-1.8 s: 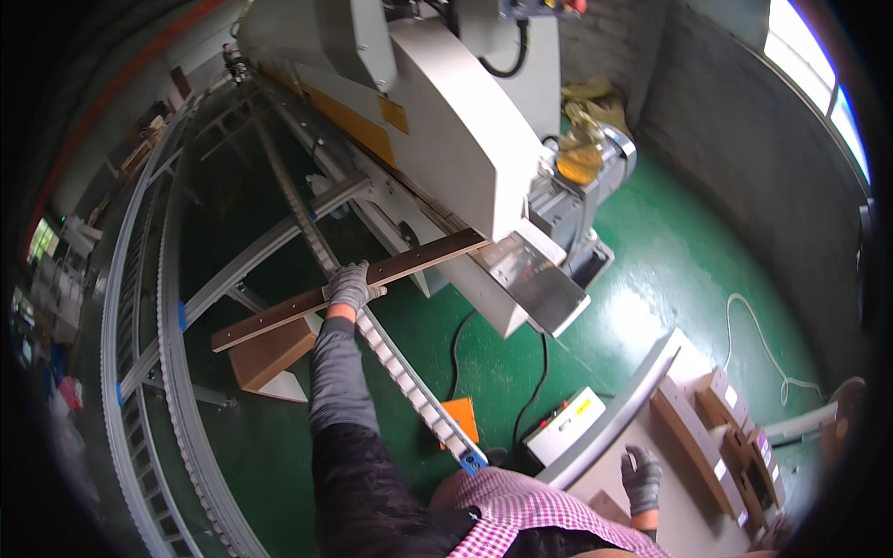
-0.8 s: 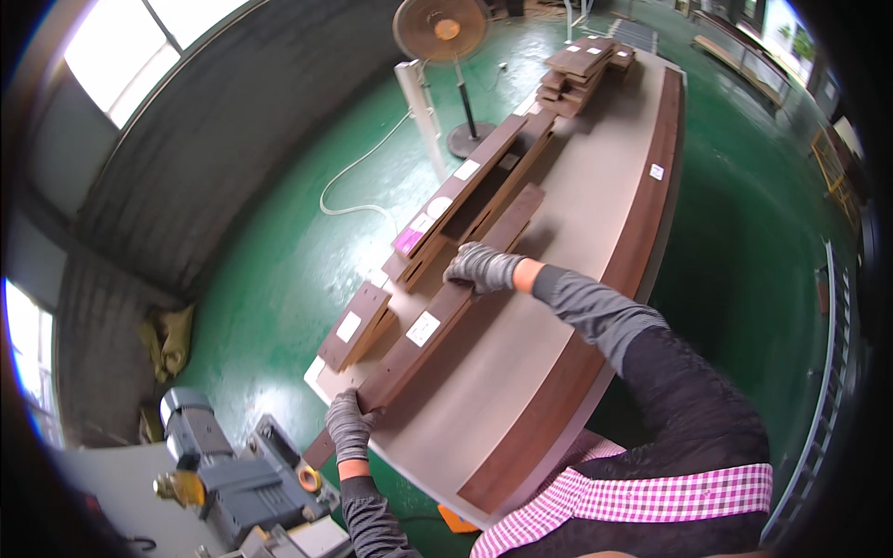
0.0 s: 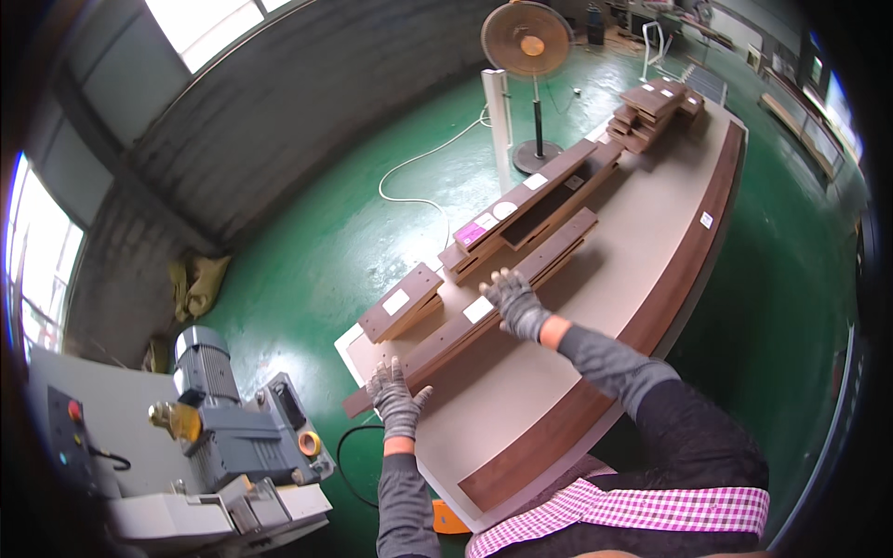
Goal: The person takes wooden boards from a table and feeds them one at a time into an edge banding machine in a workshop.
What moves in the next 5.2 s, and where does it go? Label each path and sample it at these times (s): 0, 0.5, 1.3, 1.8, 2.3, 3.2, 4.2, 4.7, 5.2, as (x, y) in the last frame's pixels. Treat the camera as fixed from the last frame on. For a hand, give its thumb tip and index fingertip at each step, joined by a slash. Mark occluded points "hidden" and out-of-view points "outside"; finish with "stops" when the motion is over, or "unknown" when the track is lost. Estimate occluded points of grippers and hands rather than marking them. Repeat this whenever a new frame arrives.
long brown wooden board: hidden hidden hidden hidden outside (399, 506) (466, 308) (469, 301) (469, 301)
left hand: (428, 394)/(392, 364) outside outside outside outside (413, 516)/(376, 492) (436, 373)/(406, 343) outside outside
right hand: (499, 320)/(484, 289) (466, 490)/(445, 472) (422, 505)/(403, 498) (424, 509)/(408, 500) (432, 510)/(421, 501) (462, 467)/(449, 452) (535, 276)/(509, 242) (487, 464)/(476, 455) (415, 509)/(404, 506)

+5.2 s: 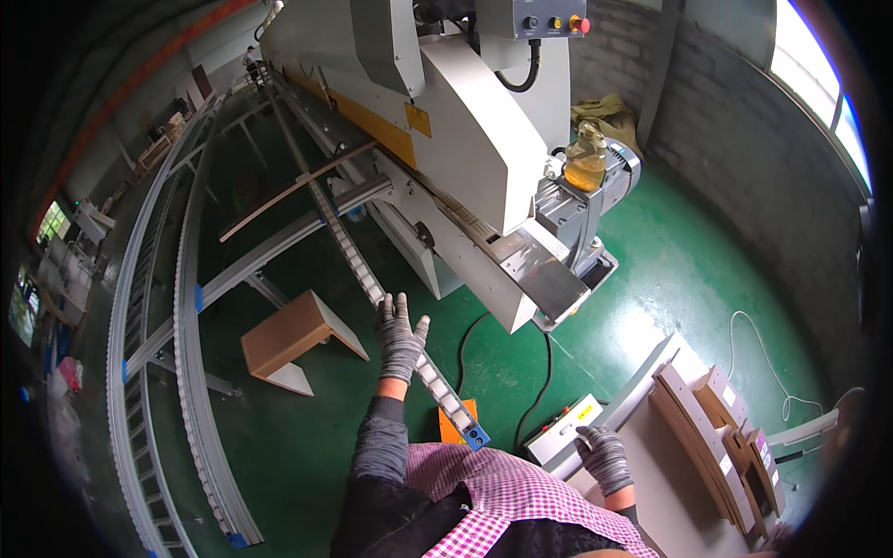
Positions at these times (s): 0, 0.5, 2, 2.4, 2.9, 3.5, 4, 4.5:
long brown wooden board: (296, 186) (296, 186) (487, 365) (708, 466) (718, 462) (706, 457) (709, 462) (734, 484)
stack of long brown boards: hidden hidden hidden hidden hidden (697, 465) (694, 467) (722, 490)
left hand: (425, 319)/(401, 293) (416, 312)/(388, 282) (405, 399)/(390, 374) (641, 444)/(673, 420) (679, 437)/(695, 418) (640, 386)/(624, 364) (642, 361)/(642, 367) (684, 414)/(678, 412)
right hand: (577, 443)/(579, 432) (572, 440)/(573, 429) (558, 467)/(586, 431) (684, 481)/(711, 460) (713, 494)/(729, 480) (704, 493)/(715, 506) (722, 470)/(708, 476) (743, 496)/(727, 504)

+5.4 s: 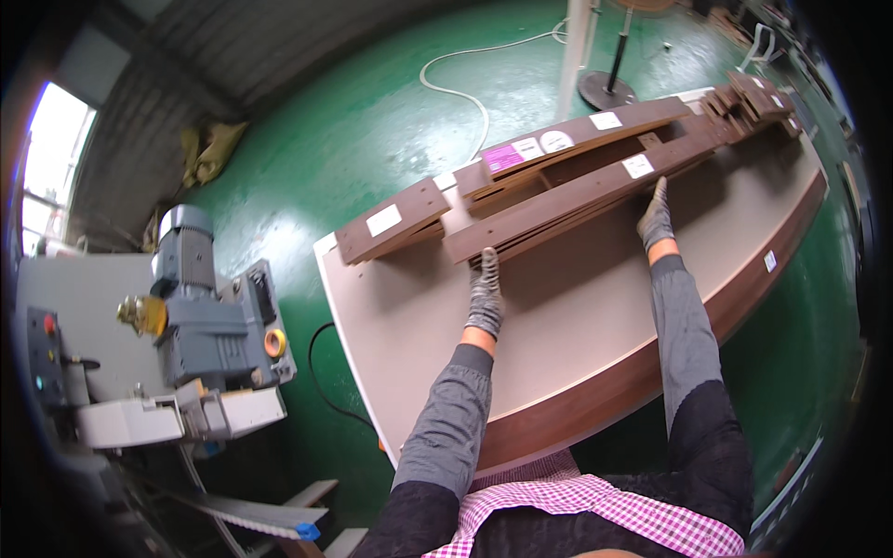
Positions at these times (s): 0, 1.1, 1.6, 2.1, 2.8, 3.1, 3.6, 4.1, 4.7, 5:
long brown wooden board: hidden hidden hidden outside outside outside outside outside outside (189, 517)
left hand: (489, 255)/(480, 245) (272, 494)/(258, 498) (265, 491)/(258, 493) (264, 495)/(260, 495) (270, 496)/(266, 495) (268, 494)/(264, 492) (268, 493)/(254, 495) (273, 493)/(252, 501) (232, 491)/(211, 503) (219, 489)/(209, 502)
right hand: (647, 189)/(652, 181) (317, 464)/(319, 458) (365, 508)/(369, 487) (405, 512)/(411, 487) (416, 512)/(415, 489) (412, 498)/(408, 487) (413, 496)/(406, 490) (369, 498)/(366, 493) (336, 503)/(333, 494) (338, 501)/(338, 490)

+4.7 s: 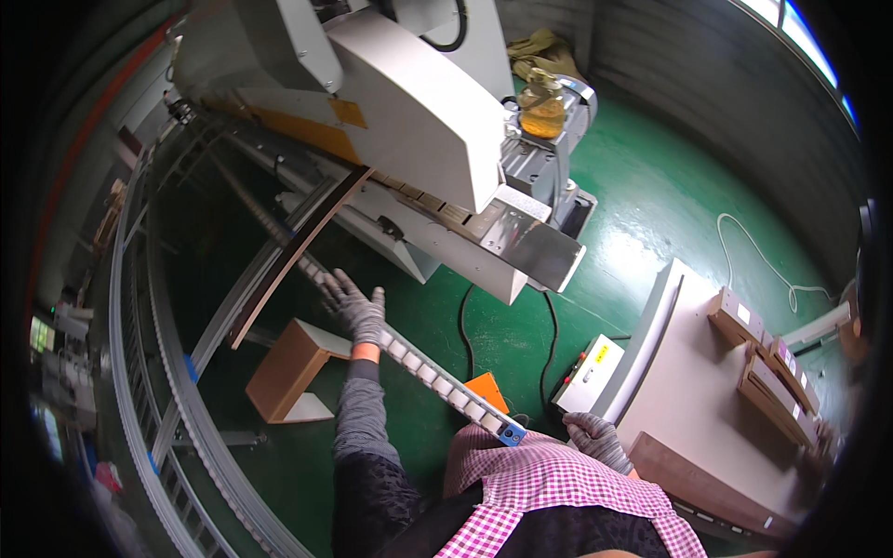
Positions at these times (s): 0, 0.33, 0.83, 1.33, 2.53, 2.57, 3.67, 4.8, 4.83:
long brown wooden board: (294, 251) (348, 262) (545, 347) (715, 449) (695, 449) (694, 446) stops
long brown wooden board: hidden hidden hidden hidden (233, 304) (233, 304) (233, 304) (423, 309) (438, 326)
left hand: (378, 289)/(336, 268) (341, 264)/(307, 257) (426, 341)/(415, 299) (640, 422)/(664, 391) (507, 385)/(493, 366) (497, 384)/(481, 365) (398, 295)/(357, 276) (381, 300)/(370, 281) (391, 308)/(378, 290)
right hand: (571, 428)/(568, 419) (572, 428)/(569, 419) (571, 424)/(575, 403) (656, 419)/(669, 401) (656, 449)/(663, 433) (655, 445)/(661, 430) (611, 435)/(617, 418) (610, 450)/(617, 436) (611, 448)/(618, 435)

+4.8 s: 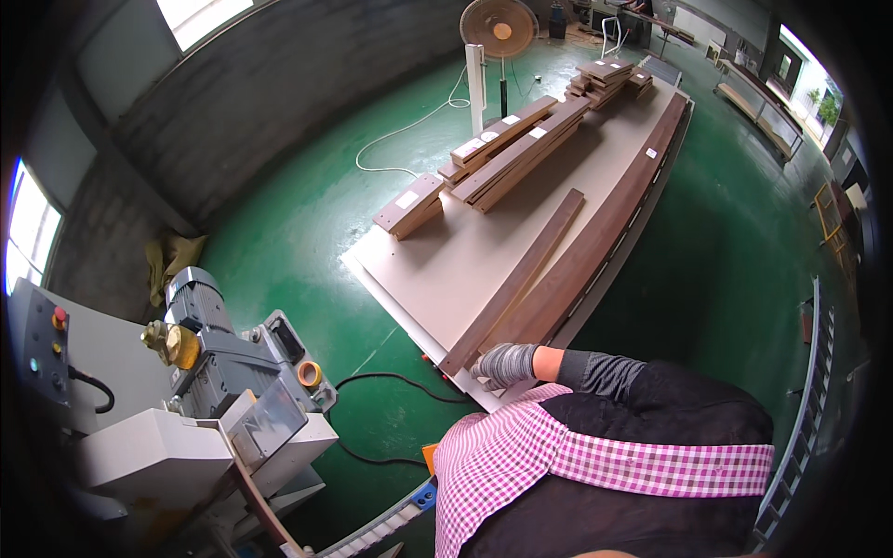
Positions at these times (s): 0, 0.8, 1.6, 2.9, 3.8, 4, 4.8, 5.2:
long brown wooden board: (293, 551) (527, 260) (524, 267) (514, 282) (517, 274) stops
long brown wooden board: hidden hidden hidden outside outside outside (404, 543) (492, 344)
left hand: (317, 545)/(300, 548) (460, 374)/(433, 354) (448, 386)/(429, 366) (327, 525)/(305, 547) outside outside (430, 499)/(397, 511) (464, 437)/(424, 423)
right hand: (488, 387)/(477, 376) (530, 279)/(509, 263) (533, 243)/(529, 245) (465, 356)/(446, 348) (468, 376)/(450, 369) (476, 375)/(459, 366) (455, 425)/(403, 423) (511, 324)/(484, 308)

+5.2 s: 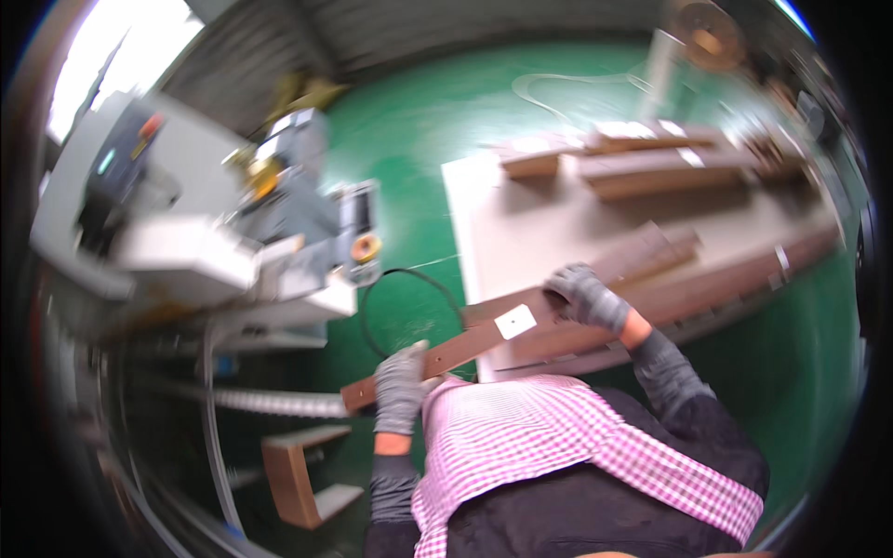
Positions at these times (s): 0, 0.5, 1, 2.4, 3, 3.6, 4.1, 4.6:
long brown wooden board: (511, 325) (616, 272) (611, 274) (548, 300) (557, 304) (579, 287) stops
left hand: (445, 379)/(424, 344) (511, 319)/(497, 291) (485, 326)/(486, 296) (372, 367)/(352, 361) (369, 365)/(354, 363) (368, 374)/(354, 370) unknown
right hand: (557, 319)/(545, 288) (632, 279)/(624, 254) (636, 262)/(630, 258) (541, 297)/(528, 252) (545, 299)/(534, 256) (574, 321)/(572, 276) (570, 321)/(570, 277) (567, 321)/(563, 279)

